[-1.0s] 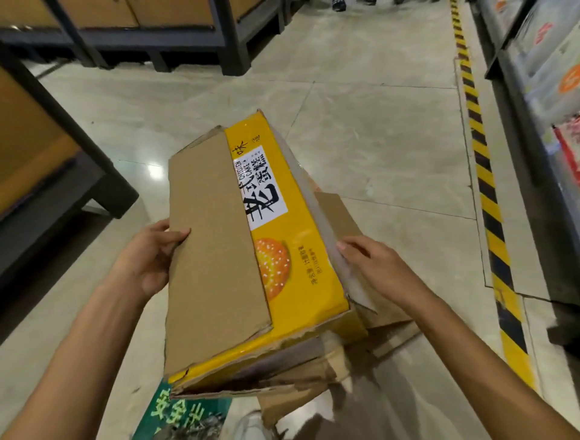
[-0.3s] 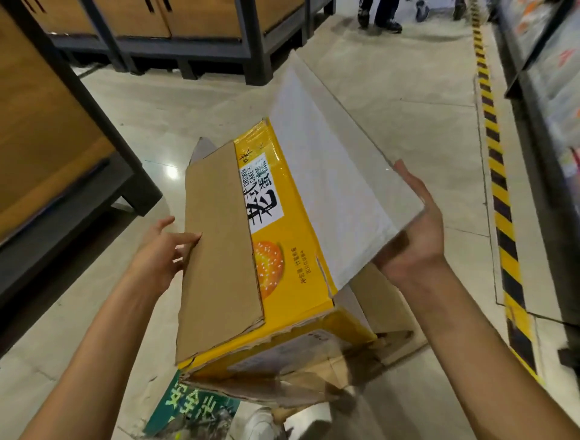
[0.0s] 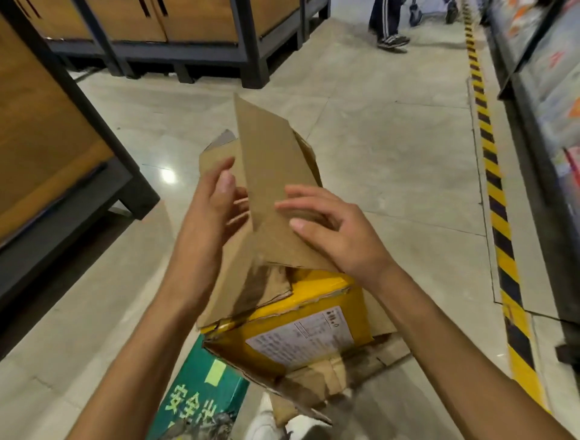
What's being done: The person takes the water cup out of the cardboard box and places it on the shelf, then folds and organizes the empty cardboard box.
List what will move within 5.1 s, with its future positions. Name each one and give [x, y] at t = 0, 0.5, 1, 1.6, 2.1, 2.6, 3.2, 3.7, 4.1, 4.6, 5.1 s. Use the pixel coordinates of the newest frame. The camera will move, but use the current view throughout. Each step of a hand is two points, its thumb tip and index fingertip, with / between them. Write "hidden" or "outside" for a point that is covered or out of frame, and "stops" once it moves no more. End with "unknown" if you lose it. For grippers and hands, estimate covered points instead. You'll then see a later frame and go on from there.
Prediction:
yellow printed cardboard box: [276, 268] [284, 249] [286, 253] [296, 252] [296, 241] [295, 246] [315, 240] [310, 256] [304, 254] [308, 277] [306, 283]
flattened brown cardboard: [362, 354] [362, 354] [362, 354] [362, 354] [362, 354] [362, 354] [362, 354] [362, 354] [362, 354] [362, 354] [316, 220]
left hand: [228, 172]/[236, 152] [261, 237]/[256, 208] [248, 234]/[246, 206] [284, 235]/[283, 205] [297, 222]/[295, 191] [301, 237]/[300, 203] [344, 190]/[339, 170] [303, 272]/[302, 259] [258, 277]/[249, 284] [270, 333]/[263, 330] [255, 299]/[246, 291]
right hand: [294, 220]/[280, 200] [352, 224]/[341, 221] [394, 242]/[378, 264] [350, 259]/[336, 230] [333, 187]/[340, 159] [333, 175]/[339, 151] [396, 236]/[370, 258] [376, 278]/[373, 264] [364, 272]/[365, 267] [378, 277]/[380, 270] [359, 256]/[374, 247]

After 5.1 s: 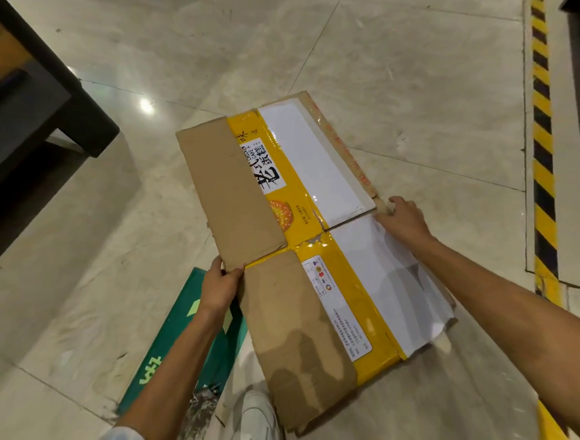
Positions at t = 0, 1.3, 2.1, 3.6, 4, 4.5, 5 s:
yellow printed cardboard box: [306, 243] outside hidden hidden outside outside [19, 2]
left hand: [242, 263]/[231, 252] outside unknown
right hand: [372, 213]/[390, 201] outside unknown

